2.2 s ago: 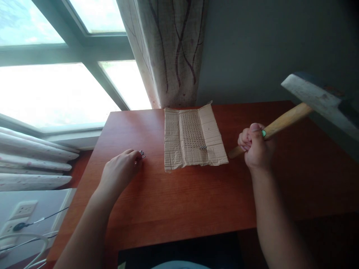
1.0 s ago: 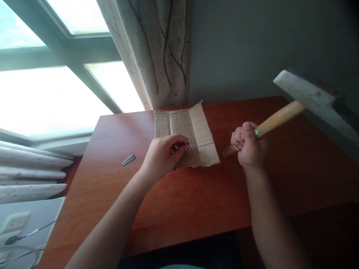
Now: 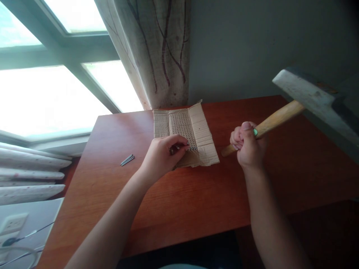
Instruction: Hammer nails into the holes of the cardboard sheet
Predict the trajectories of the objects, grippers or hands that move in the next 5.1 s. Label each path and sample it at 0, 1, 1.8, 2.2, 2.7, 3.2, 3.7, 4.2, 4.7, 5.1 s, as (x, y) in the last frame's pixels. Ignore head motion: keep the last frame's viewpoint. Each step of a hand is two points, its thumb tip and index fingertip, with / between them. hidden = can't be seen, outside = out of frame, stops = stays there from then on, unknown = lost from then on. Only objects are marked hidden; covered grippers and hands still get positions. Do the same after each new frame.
wooden-handled hammer: (292, 109) (235, 113) (207, 132) (211, 130) (206, 137) (208, 137) (211, 136) (207, 139) (204, 142) (205, 142)
left hand: (186, 147)/(186, 149) (186, 150)/(187, 151) (186, 150)/(186, 152) (186, 150)/(187, 151) (186, 151)/(185, 153) (185, 150)/(186, 153) (188, 156)/(188, 148) stops
right hand: (245, 123)/(246, 141) (230, 137)/(238, 143) (229, 151)/(246, 156) (229, 149)/(248, 156) (229, 152)/(245, 159) (229, 153)/(243, 159) (231, 154)/(246, 160) (228, 156)/(241, 162) (225, 157)/(239, 163) (225, 156)/(238, 161)

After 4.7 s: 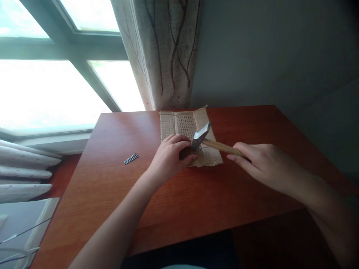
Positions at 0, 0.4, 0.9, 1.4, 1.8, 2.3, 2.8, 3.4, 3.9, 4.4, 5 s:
wooden-handled hammer: (210, 143) (211, 143) (216, 140) (269, 104) (280, 111) stops
steel nail: hidden hidden hidden hidden hidden hidden hidden (134, 158) (135, 159) (142, 166) (188, 147)
left hand: (193, 155)/(192, 150) (194, 155)/(192, 150) (194, 155)/(193, 148) (176, 136)/(179, 133) (160, 131)/(162, 128) (133, 153)/(130, 150) (131, 162)/(131, 162) (131, 162)/(131, 163) (134, 162)/(133, 163) (139, 168)/(140, 169) (187, 149)/(187, 150)
right hand: (230, 157)/(242, 163) (230, 156)/(241, 161) (235, 155)/(245, 161) (244, 119)/(248, 136) (249, 119)/(249, 136) (249, 122)/(246, 140) (253, 121)/(249, 138) (250, 121)/(247, 140) stops

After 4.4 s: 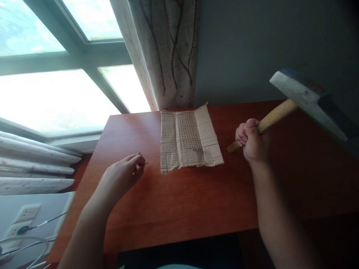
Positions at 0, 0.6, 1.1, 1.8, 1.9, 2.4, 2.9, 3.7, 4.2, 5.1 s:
wooden-handled hammer: (286, 108) (288, 108) (287, 108) (287, 107) (287, 107) (286, 107) (237, 112) (214, 133) (209, 139) (209, 140)
steel nail: (144, 164) (186, 146) (189, 145) (188, 145) (189, 145) (191, 148) stops
left hand: (141, 166)/(142, 167) (185, 149)/(185, 149) (187, 147)/(188, 148) (188, 147)/(187, 148) (188, 147)/(187, 148) (188, 148)/(190, 149) (190, 148)/(190, 149) (189, 148)/(190, 150) (189, 149)/(190, 152) (188, 150)/(189, 153)
right hand: (250, 119)/(250, 138) (252, 119)/(250, 139) (251, 119)/(250, 139) (250, 119)/(250, 139) (251, 119)/(251, 138) (250, 119)/(250, 139) (233, 130)/(238, 136) (229, 151)/(246, 159) (229, 152)/(246, 161) (229, 153)/(243, 163)

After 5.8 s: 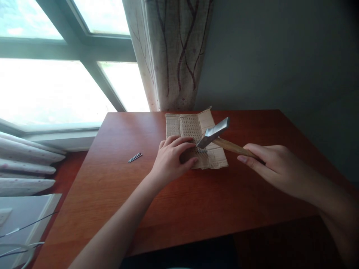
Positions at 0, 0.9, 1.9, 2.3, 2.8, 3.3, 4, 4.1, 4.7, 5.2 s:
wooden-handled hammer: (221, 143) (215, 147) (237, 133) (291, 109) (275, 113) (259, 113) (276, 113) (276, 113) (280, 113) (281, 114)
steel nail: hidden hidden hidden hidden hidden hidden (138, 157) (138, 157) (143, 161) (187, 149)
left hand: (195, 158)/(195, 147) (196, 158)/(195, 149) (196, 158)/(196, 148) (195, 158)/(195, 148) (195, 158)/(195, 148) (172, 139)/(174, 131) (139, 157)/(137, 159) (139, 157)/(137, 159) (142, 162)/(141, 163) (188, 150)/(185, 149)
right hand: (239, 157)/(253, 168) (234, 160)/(245, 168) (240, 149)/(247, 154) (255, 117)/(255, 137) (248, 120)/(245, 139) (235, 121)/(235, 140) (242, 121)/(244, 139) (241, 122)/(243, 139) (243, 121)/(244, 140) (245, 122)/(245, 140)

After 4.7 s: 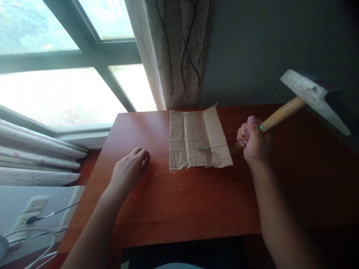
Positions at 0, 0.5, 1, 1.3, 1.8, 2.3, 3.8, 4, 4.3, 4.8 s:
wooden-handled hammer: (293, 105) (294, 106) (309, 105) (310, 105) (308, 106) (305, 106) (282, 107) (257, 119) (227, 132) (223, 137)
steel nail: (149, 158) (188, 147) (194, 144) (195, 144) (195, 145) (195, 145) (197, 147) stops
left hand: (148, 159)/(148, 160) (189, 148)/(186, 146) (195, 147)/(194, 147) (196, 146)/(194, 147) (195, 147)/(194, 148) (195, 147)/(192, 148) (195, 148)/(195, 149) stops
right hand: (249, 116)/(252, 136) (252, 117)/(252, 136) (259, 115)/(258, 137) (261, 115)/(259, 137) (258, 116)/(258, 138) (256, 117)/(256, 138) (248, 121)/(250, 137) unknown

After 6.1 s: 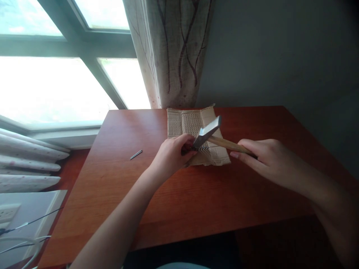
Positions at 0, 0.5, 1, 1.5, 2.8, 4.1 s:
wooden-handled hammer: (216, 140) (235, 129) (292, 105) (293, 111) (289, 114) (292, 117)
steel nail: hidden hidden hidden hidden (139, 154) (192, 144)
left hand: (193, 154)/(193, 149) (193, 153)/(194, 145) (169, 134)/(172, 133) (146, 128)/(145, 127) (140, 155)/(136, 160) (191, 147)/(191, 146)
right hand: (231, 154)/(242, 162) (241, 146)/(258, 155) (255, 117)/(258, 136) (254, 119)/(253, 137) (249, 122)/(250, 141) (251, 124)/(251, 141)

